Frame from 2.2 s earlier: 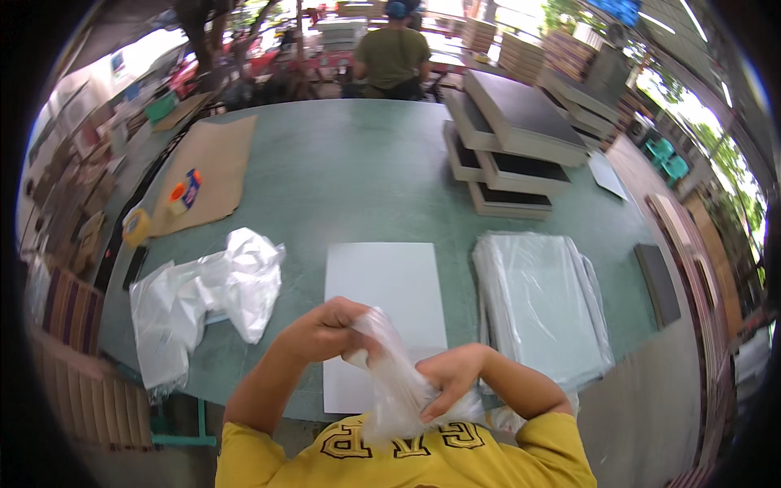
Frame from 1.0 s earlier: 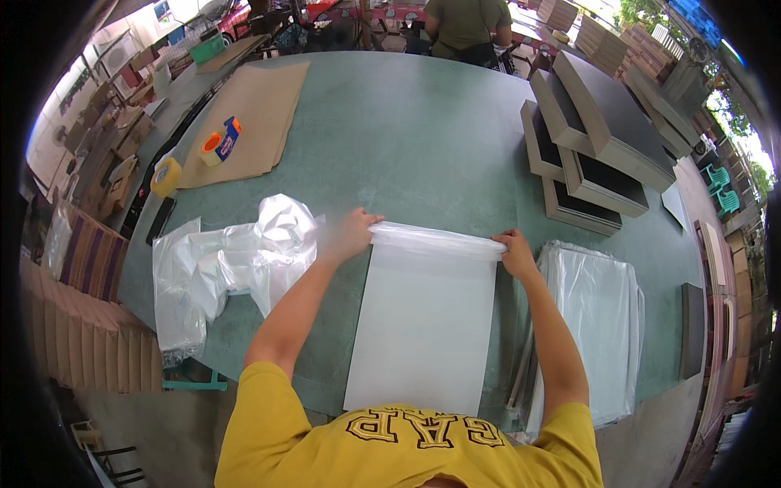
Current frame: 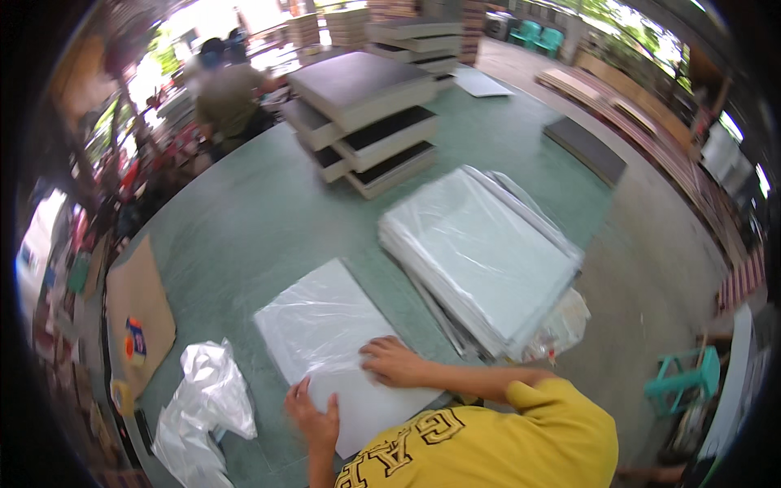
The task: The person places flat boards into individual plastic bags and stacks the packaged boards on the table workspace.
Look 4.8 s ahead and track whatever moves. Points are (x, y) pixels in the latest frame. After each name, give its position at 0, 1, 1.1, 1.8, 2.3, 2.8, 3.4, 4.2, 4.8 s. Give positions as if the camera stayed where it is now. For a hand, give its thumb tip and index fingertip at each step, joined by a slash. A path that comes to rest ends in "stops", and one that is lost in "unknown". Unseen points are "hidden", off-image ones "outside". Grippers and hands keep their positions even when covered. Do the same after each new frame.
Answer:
black-and-white flat board: (345, 354) (343, 361) (341, 360) (501, 251) (486, 248) (470, 248) (483, 245) stops
clear plastic bag: (320, 320) (342, 358) (339, 357) (498, 246) (484, 244) (467, 244) (481, 241) stops
bunch of clear plastic bags: hidden hidden hidden hidden (213, 375) (195, 391) (312, 399) (309, 398) (248, 424)
left hand: (330, 400)/(309, 383) (331, 474)/(325, 457) (319, 462)/(314, 444) (288, 424)/(292, 416) (229, 398)/(221, 395) (144, 398)/(148, 402) (339, 366)/(333, 359) (353, 362)/(342, 345) (187, 482)/(185, 479)
right hand: (375, 376)/(367, 357) (450, 404)/(432, 386) (425, 408)/(401, 389) (557, 290)/(562, 280) (556, 269)/(570, 252) (509, 256)/(510, 239) (356, 364)/(353, 353) (354, 342)/(357, 349) (442, 280)/(435, 280)

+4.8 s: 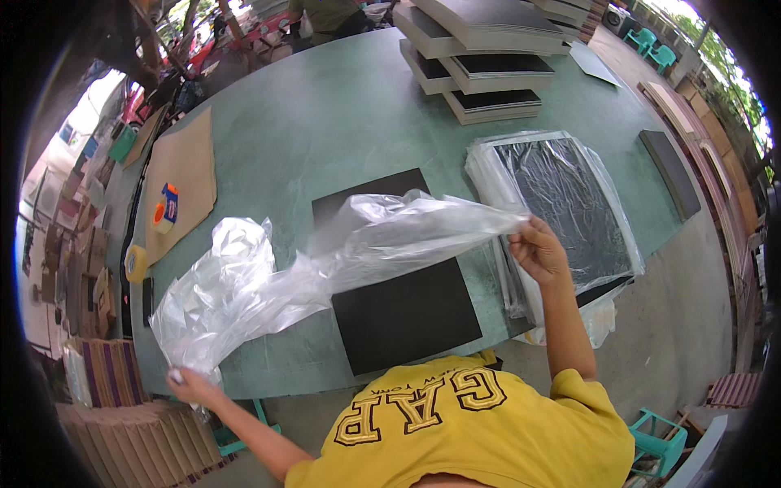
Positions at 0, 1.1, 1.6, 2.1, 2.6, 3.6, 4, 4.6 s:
black-and-white flat board: (397, 287) (397, 287) (397, 287) (397, 287) (397, 287) (394, 267) (386, 253) (401, 273)
clear plastic bag: (427, 232) (415, 275) (464, 305) (441, 220) (389, 246) (372, 183) (369, 180) (382, 219)
bunch of clear plastic bags: (262, 311) (285, 288) (328, 353) (309, 267) (269, 246) (313, 301) (308, 325) (317, 328)
left hand: (176, 360)/(175, 357) (389, 278)/(388, 273) (368, 323)/(379, 325) (381, 354)/(386, 345) (321, 296)/(308, 288) (295, 200)/(303, 185) (278, 228)/(283, 227) (398, 287)/(388, 258)
right hand: (524, 221)/(515, 219) (410, 269)/(404, 243) (487, 317)/(447, 323) (451, 208)/(437, 186) (462, 262)/(453, 251) (438, 161)/(424, 150) (456, 163)/(450, 168) (401, 261)/(409, 256)

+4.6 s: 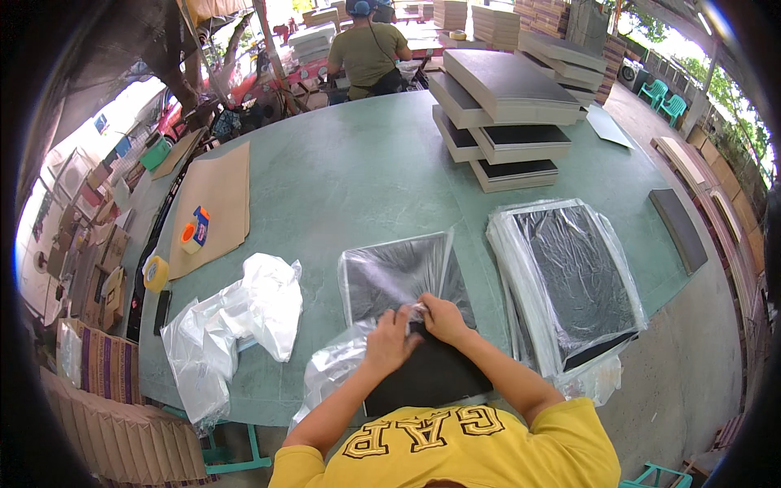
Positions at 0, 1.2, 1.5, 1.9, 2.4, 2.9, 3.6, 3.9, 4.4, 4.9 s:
black-and-white flat board: (415, 329) (449, 235) (587, 264) (563, 279) stops
clear plastic bag: (400, 278) (442, 229) (586, 259) (563, 275) stops
bunch of clear plastic bags: (332, 372) (357, 402) (350, 426) (332, 411) (335, 406) (318, 395) (393, 363) (400, 365) (360, 373) (341, 340)
clear plastic bag: hidden hidden hidden hidden hidden hidden hidden hidden (467, 321) (425, 350)
left hand: (412, 342)/(405, 315) (409, 397)/(426, 381) (359, 379)/(370, 367) (322, 343)/(329, 333) (331, 337)/(337, 326) (308, 311)/(314, 300) (404, 336)/(400, 321) (401, 334)/(397, 319) (304, 359)/(307, 353) (429, 329)/(418, 332)
right hand: (416, 318)/(424, 314) (526, 312)/(523, 287) (615, 325)/(621, 319) (654, 369)/(661, 354) outside (594, 486)/(572, 464) (457, 344)/(451, 347) (467, 343)/(467, 345) (519, 297)/(511, 300) (442, 304)/(438, 314)

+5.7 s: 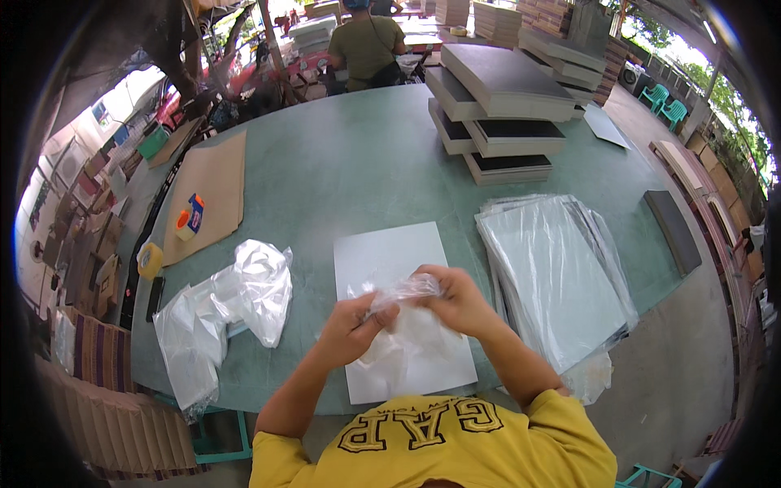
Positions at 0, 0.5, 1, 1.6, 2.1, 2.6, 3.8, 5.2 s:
bunch of clear plastic bags: (372, 348) (330, 366) (346, 296) (335, 346) (318, 329) (317, 360) (328, 348) (360, 398)
black-and-white flat board: (400, 293) (400, 293) (400, 293) (400, 293) (396, 301) (398, 290) (431, 306) (574, 248)
clear plastic bag: (409, 317) (415, 378) (453, 298) (381, 270) (386, 239) (391, 243) (435, 263) (572, 241)
left hand: (389, 308)/(390, 314) (337, 366)/(358, 350) (384, 376)/(383, 372) (322, 301)/(317, 302) (321, 251)/(331, 235) (316, 303)/(320, 299) (381, 307)/(381, 289) (355, 359)/(374, 349)
right hand: (407, 310)/(401, 298) (468, 351)/(461, 363) (481, 271)/(478, 268) (453, 246)/(446, 225) (451, 229)/(439, 222) (466, 265)/(462, 265) (413, 313)/(412, 295) (603, 315)/(607, 307)

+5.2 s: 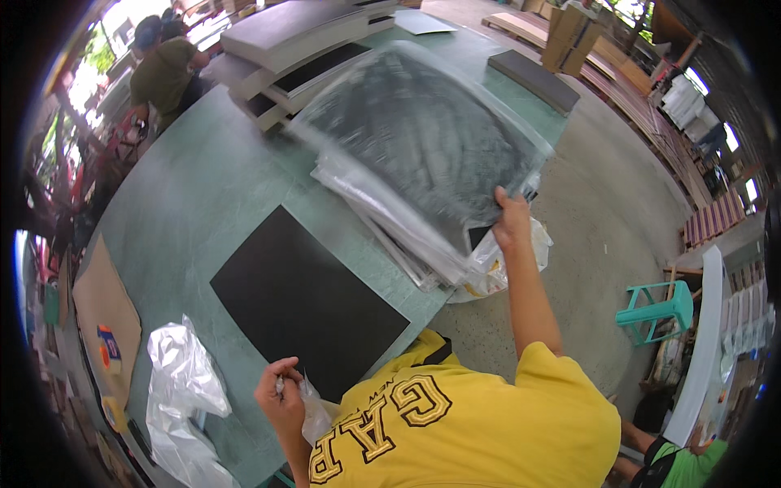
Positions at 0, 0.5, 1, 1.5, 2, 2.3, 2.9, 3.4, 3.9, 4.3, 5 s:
bunch of clear plastic bags: (315, 412) (279, 413) (307, 324) (325, 347) (300, 359) (287, 366) (256, 375) (239, 381) (265, 395) (254, 390) (233, 371)
black-and-white flat board: (421, 144) (447, 176) (433, 171) stops
clear plastic bag: (416, 139) (443, 171) (430, 168) stops
clear plastic bag: hidden hidden hidden hidden hidden (359, 299) (281, 320) (257, 312) (258, 329) (281, 330) (264, 307)
left hand: (285, 381)/(291, 363) (224, 381)/(226, 366) (301, 300)/(279, 283) (317, 318)/(298, 303) (346, 323)/(338, 308) (237, 392)/(240, 390) (272, 326)/(274, 328) (276, 331)/(279, 336) (260, 342)/(261, 343) (204, 368)/(209, 370) (307, 328)/(289, 324)
right hand: (493, 189)/(494, 179) (522, 209)/(538, 201) (347, 259)/(307, 294) (371, 312)/(367, 310) (364, 304)/(365, 312) (396, 250)/(389, 259) (301, 284)/(312, 296) (276, 309)/(287, 315) (274, 320)/(284, 327) (289, 287)/(289, 287) (266, 293)/(255, 268)

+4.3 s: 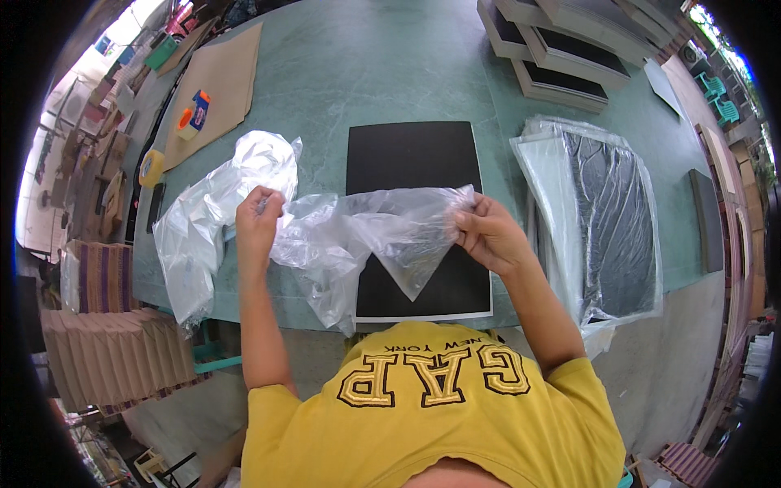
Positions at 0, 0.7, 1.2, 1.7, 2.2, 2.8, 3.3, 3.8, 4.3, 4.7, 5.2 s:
bunch of clear plastic bags: (320, 254) (331, 230) (355, 262) (352, 217) (366, 246) (353, 239) (304, 231) (277, 293) (265, 283) (265, 328) (305, 307)
black-and-white flat board: (417, 213) (417, 213) (417, 213) (417, 213) (417, 213) (412, 204) (394, 187) (402, 226) (410, 219) (416, 218) (493, 126)
clear plastic bag: (409, 232) (431, 206) (394, 261) (439, 227) (388, 188) (409, 134) (406, 99) (405, 192) (413, 184) (419, 216) (477, 118)
left hand: (289, 198)/(292, 203) (443, 255)/(428, 235) (370, 173)/(384, 190) (359, 273)/(361, 263) (312, 197)/(312, 195) (339, 138)/(349, 125) (287, 118)/(302, 104) (351, 255)/(347, 240) (336, 234)/(337, 217) (348, 323)/(349, 311) (366, 289)/(375, 280)
right hand: (452, 205)/(451, 204) (464, 202)/(469, 169) (430, 293)/(405, 273) (500, 276)/(497, 256) (485, 185)/(474, 169) (482, 130)/(470, 124) (523, 91)/(511, 86) (462, 258)/(475, 237) (496, 235)/(496, 211) (489, 325)/(488, 313) (550, 244)/(558, 217)

